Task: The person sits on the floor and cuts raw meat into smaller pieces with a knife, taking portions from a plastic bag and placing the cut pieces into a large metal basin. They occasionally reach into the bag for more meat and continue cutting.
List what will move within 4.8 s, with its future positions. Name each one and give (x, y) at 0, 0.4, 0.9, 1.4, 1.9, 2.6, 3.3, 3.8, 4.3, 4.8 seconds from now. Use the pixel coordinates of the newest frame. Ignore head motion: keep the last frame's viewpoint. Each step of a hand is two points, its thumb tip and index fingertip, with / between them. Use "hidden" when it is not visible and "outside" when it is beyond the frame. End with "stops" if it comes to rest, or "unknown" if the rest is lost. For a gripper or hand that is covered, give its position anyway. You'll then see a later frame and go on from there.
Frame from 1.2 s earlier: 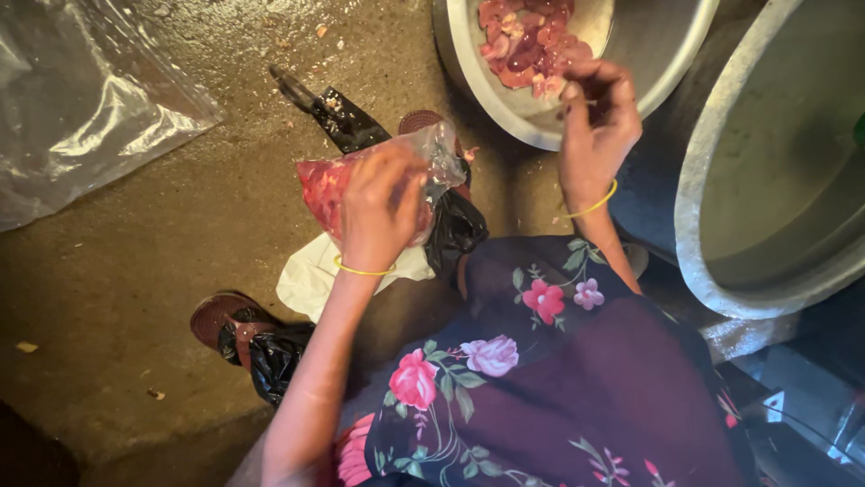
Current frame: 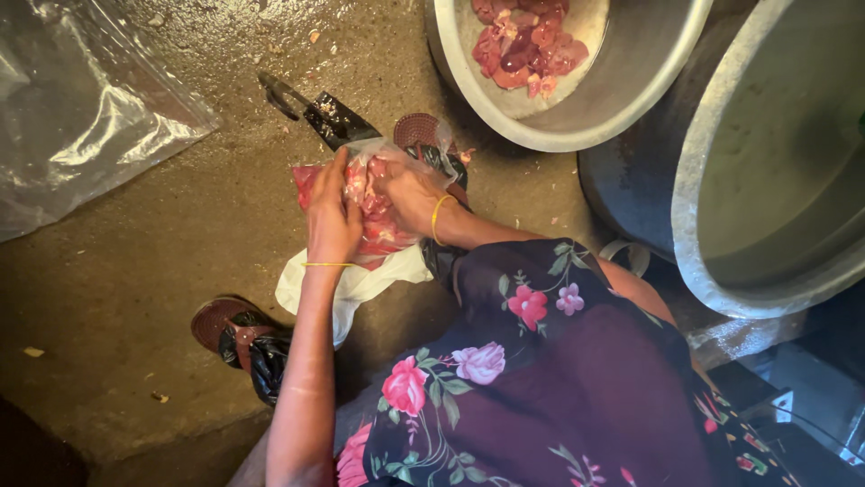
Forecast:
piece of raw red meat: hidden (377, 181) (332, 158) (316, 163) (317, 153) (298, 134) (293, 126) (283, 111) (325, 150) (330, 151)
left hand: (350, 199)/(340, 148) (338, 178)/(343, 151) (343, 172)/(332, 141) (327, 164)/(314, 155) (332, 156)/(326, 143) (306, 123)/(298, 110) (296, 112)/(290, 102) (291, 79)/(287, 74) (340, 155)/(322, 122) (339, 170)/(312, 142)
right hand: (393, 211)/(376, 189) (389, 210)/(364, 183) (355, 154)/(337, 148) (342, 157)/(332, 152) (347, 139)/(329, 125) (328, 115)/(312, 98) (320, 97)/(305, 84) (299, 77)/(286, 64) (348, 92)/(333, 115) (333, 151)/(319, 136)

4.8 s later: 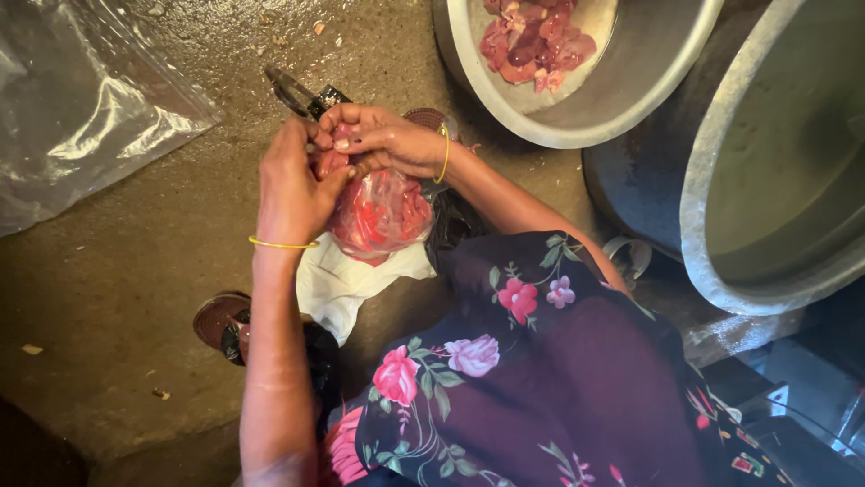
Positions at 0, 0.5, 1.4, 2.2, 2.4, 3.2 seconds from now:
clear plastic bag of raw meat: (380, 210) (380, 210) (380, 210) (380, 210) (380, 210) (386, 188)
piece of raw red meat: (335, 146) (328, 125) (318, 98) (333, 79) (311, 28) (481, 134)
left hand: (344, 166)/(317, 137) (317, 137)/(310, 126) (299, 113)/(282, 96) (297, 88)/(290, 79) (241, 71)/(238, 57) (392, 188)/(388, 170)
right hand: (338, 146)/(324, 131) (333, 146)/(319, 116) (335, 100)/(326, 87) (309, 64)/(297, 47) (309, 25)/(303, 18) (488, 99)/(474, 103)

